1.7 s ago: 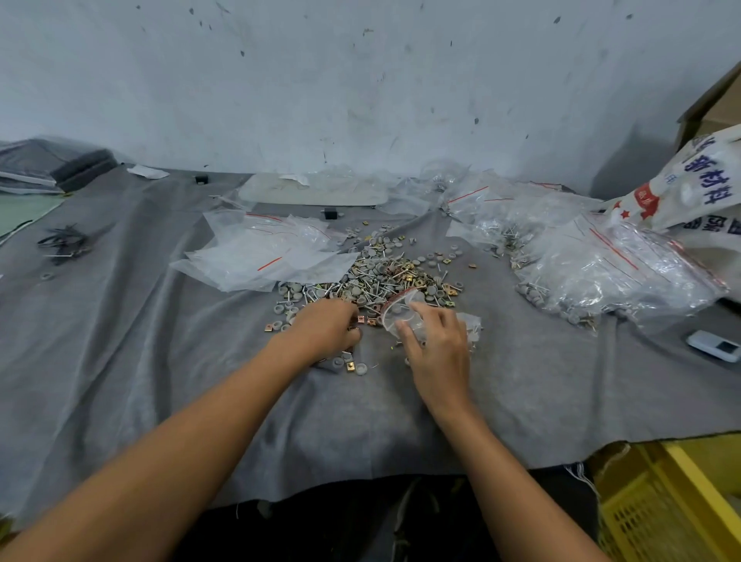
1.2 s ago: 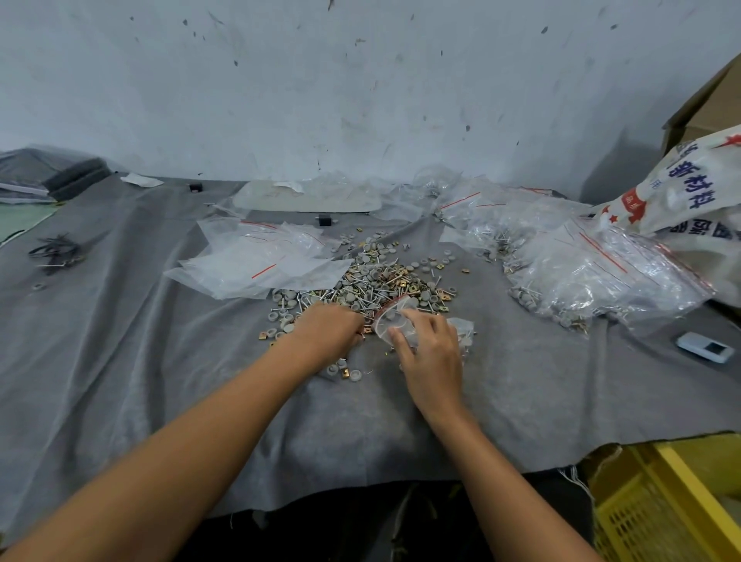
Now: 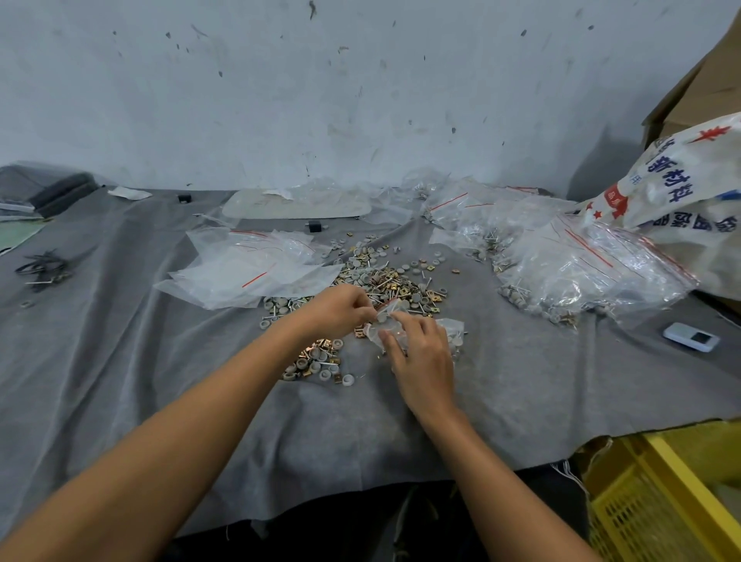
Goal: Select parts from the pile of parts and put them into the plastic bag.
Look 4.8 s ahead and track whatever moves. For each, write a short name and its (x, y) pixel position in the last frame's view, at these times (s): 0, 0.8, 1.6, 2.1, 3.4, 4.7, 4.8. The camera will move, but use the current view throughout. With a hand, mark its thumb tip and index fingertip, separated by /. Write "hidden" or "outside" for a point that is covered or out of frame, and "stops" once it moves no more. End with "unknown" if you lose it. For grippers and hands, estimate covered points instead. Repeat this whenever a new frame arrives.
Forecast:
left hand: (377, 310)/(369, 317) (378, 310)/(383, 303) (363, 327)/(362, 327) (353, 326)/(350, 332) (326, 346)/(333, 329) (362, 314)/(353, 321) (374, 315)/(365, 320)

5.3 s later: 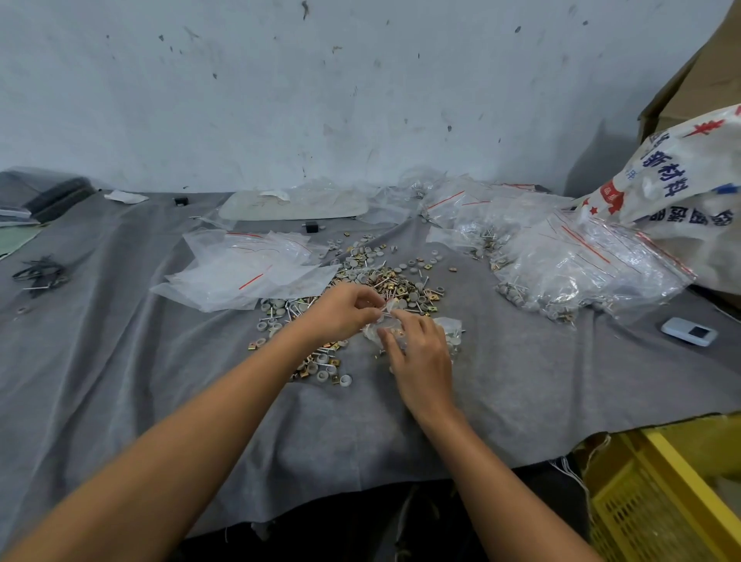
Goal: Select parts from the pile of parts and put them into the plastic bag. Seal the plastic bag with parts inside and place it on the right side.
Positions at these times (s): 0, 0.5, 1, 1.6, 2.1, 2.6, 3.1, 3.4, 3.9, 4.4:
clear zip bag with red seal: (411, 328) (402, 308) (394, 329) (365, 342) (357, 333) (350, 332) (342, 334) (342, 330) (341, 327) (335, 325)
left hand: (380, 312)/(383, 306) (383, 291)/(393, 287) (380, 280)/(391, 277) (358, 277)/(359, 276) (334, 265)/(334, 271) (337, 265)/(333, 275) (330, 265)/(335, 267) (333, 264)/(333, 256) stops
right hand: (384, 331)/(393, 311) (403, 293)/(419, 274) (384, 284)/(405, 282) (371, 293)/(397, 302) (358, 278)/(382, 285) (342, 271)/(352, 275) (341, 274)/(350, 277) (348, 274)/(355, 277) stops

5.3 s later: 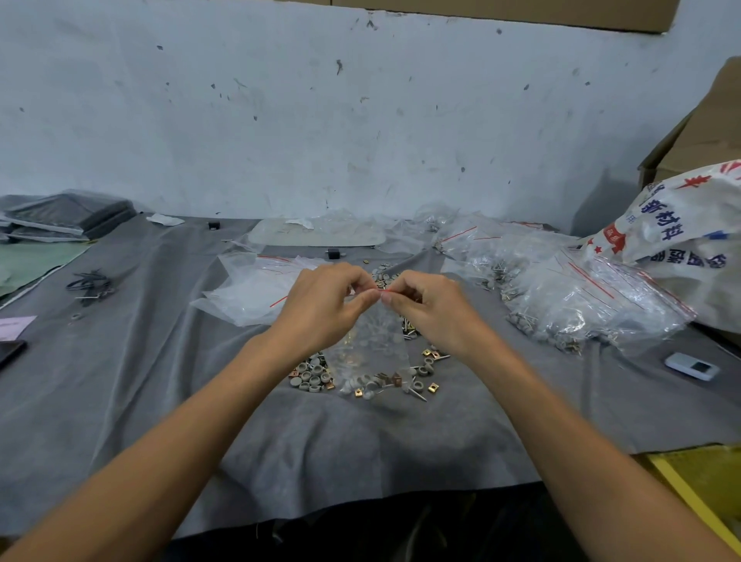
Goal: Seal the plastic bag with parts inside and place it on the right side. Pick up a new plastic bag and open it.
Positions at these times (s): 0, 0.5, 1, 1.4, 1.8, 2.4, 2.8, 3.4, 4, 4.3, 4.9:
clear zip bag with red seal: (373, 344) (374, 344) (400, 304) (547, 283) stops
clear zip bag with red seal: (270, 293) (270, 293) (270, 293) (270, 293) (302, 288) (283, 286) (304, 273) (325, 292) (336, 308) (346, 321) (369, 287)
left hand: (381, 289)/(374, 293) (352, 298)/(343, 311) (326, 294)/(324, 306) (299, 308)/(296, 316) (327, 307)/(326, 312) (324, 315)/(311, 322) (301, 239)/(308, 246) (293, 272)/(303, 274) (313, 295)/(287, 269) (373, 355)/(375, 251) (386, 312)/(386, 267)
right hand: (381, 295)/(388, 304) (400, 295)/(403, 302) (445, 256)/(445, 262) (545, 277)/(560, 269) (471, 342)/(473, 329) (469, 345)/(464, 338) (447, 330)/(444, 323) (361, 302)/(380, 298) (376, 325)/(359, 312) (349, 322)/(352, 319) (393, 260)/(402, 260)

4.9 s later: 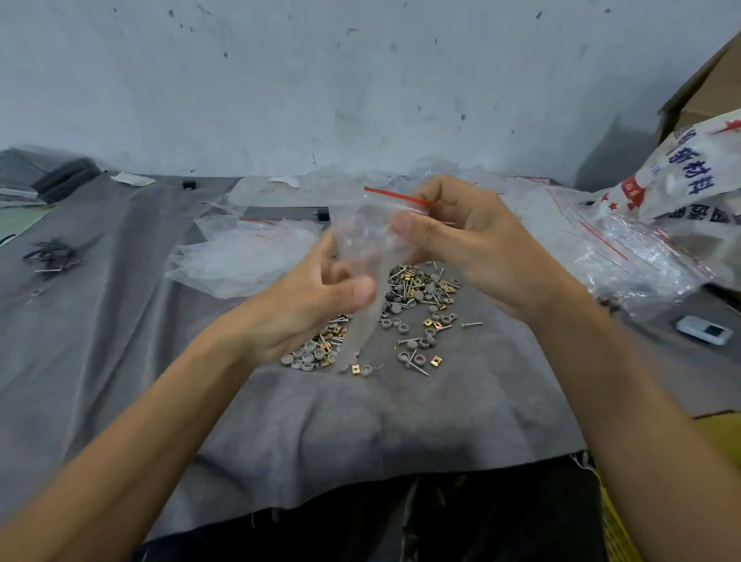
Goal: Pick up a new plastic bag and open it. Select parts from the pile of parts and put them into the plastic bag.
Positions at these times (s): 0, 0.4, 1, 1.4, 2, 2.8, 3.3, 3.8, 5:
clear zip bag with red seal: (368, 261) (388, 262) (402, 227) (420, 227) (401, 243) (386, 261) (383, 271) (388, 268) (377, 271)
left hand: (391, 293)/(385, 232) (380, 285)/(396, 286) (374, 276)/(386, 276) (315, 284)/(325, 280) (376, 310)/(373, 294) (380, 277)/(383, 268) (368, 283)/(382, 263) (356, 301)/(361, 289) (362, 274)/(367, 267)
right hand: (395, 225)/(407, 225) (410, 222)/(423, 197) (429, 190)/(432, 180) (438, 218)/(433, 199) (422, 236)/(417, 228) (395, 268)/(390, 256) (395, 268)/(391, 262) (408, 261)/(403, 257) (393, 272)/(388, 267)

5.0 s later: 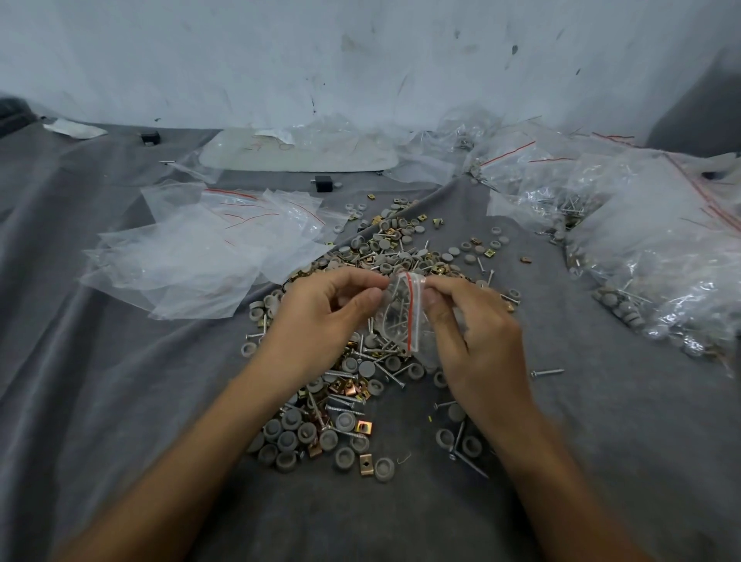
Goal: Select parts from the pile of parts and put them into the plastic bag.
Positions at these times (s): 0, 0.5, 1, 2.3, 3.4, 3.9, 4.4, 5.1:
clear zip bag with red seal: (413, 317) (414, 318) (414, 318) (420, 315) (417, 318) (420, 312) (411, 324) (432, 303)
left hand: (380, 296)/(388, 284) (340, 281)/(347, 275) (360, 291)/(370, 285) (397, 301)/(405, 288) (391, 287)/(390, 288) (377, 367)/(362, 357) (390, 301)/(388, 298) (389, 339)/(390, 326)
right hand: (432, 295)/(422, 284) (433, 296)/(424, 284) (432, 294)/(423, 283) (438, 291)/(428, 278) (435, 293)/(425, 281) (444, 287)/(435, 277) (427, 297)/(419, 285) (460, 280)/(452, 268)

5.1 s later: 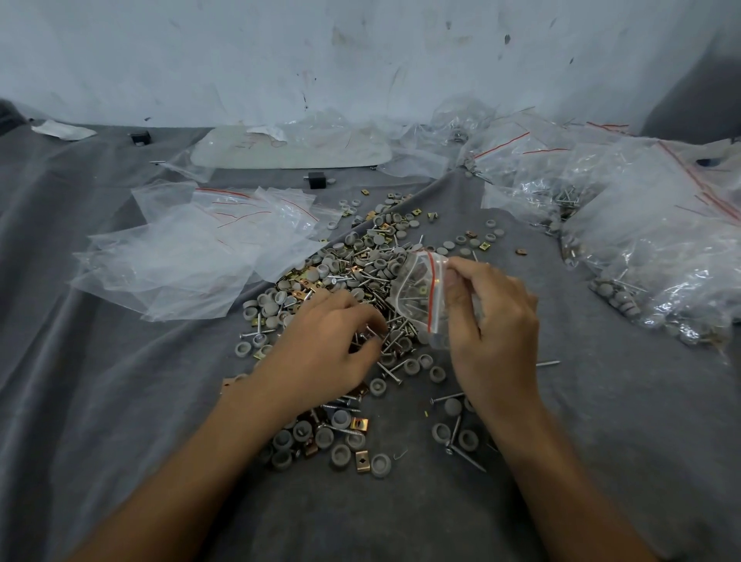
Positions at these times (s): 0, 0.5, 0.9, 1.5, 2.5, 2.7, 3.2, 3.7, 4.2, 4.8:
clear zip bag with red seal: (426, 298) (424, 301) (424, 300) (417, 308) (415, 309) (415, 310) (415, 311) (414, 312) (423, 298) (423, 298)
left hand: (384, 334)/(385, 322) (385, 344)/(378, 328) (365, 302)/(356, 314) (387, 293)/(385, 311) (385, 291)/(392, 302) (387, 289)/(398, 295) (397, 312)/(405, 296) (396, 313)/(407, 281) (367, 301)/(374, 298) (382, 335)/(383, 324)
right hand: (453, 273)/(445, 262) (450, 276)/(440, 265) (449, 275)/(440, 264) (438, 281)/(428, 269) (437, 282)/(427, 271) (436, 283)/(426, 271) (432, 286)/(424, 275) (431, 286)/(422, 274) (454, 275)/(444, 264) (453, 274)/(443, 263)

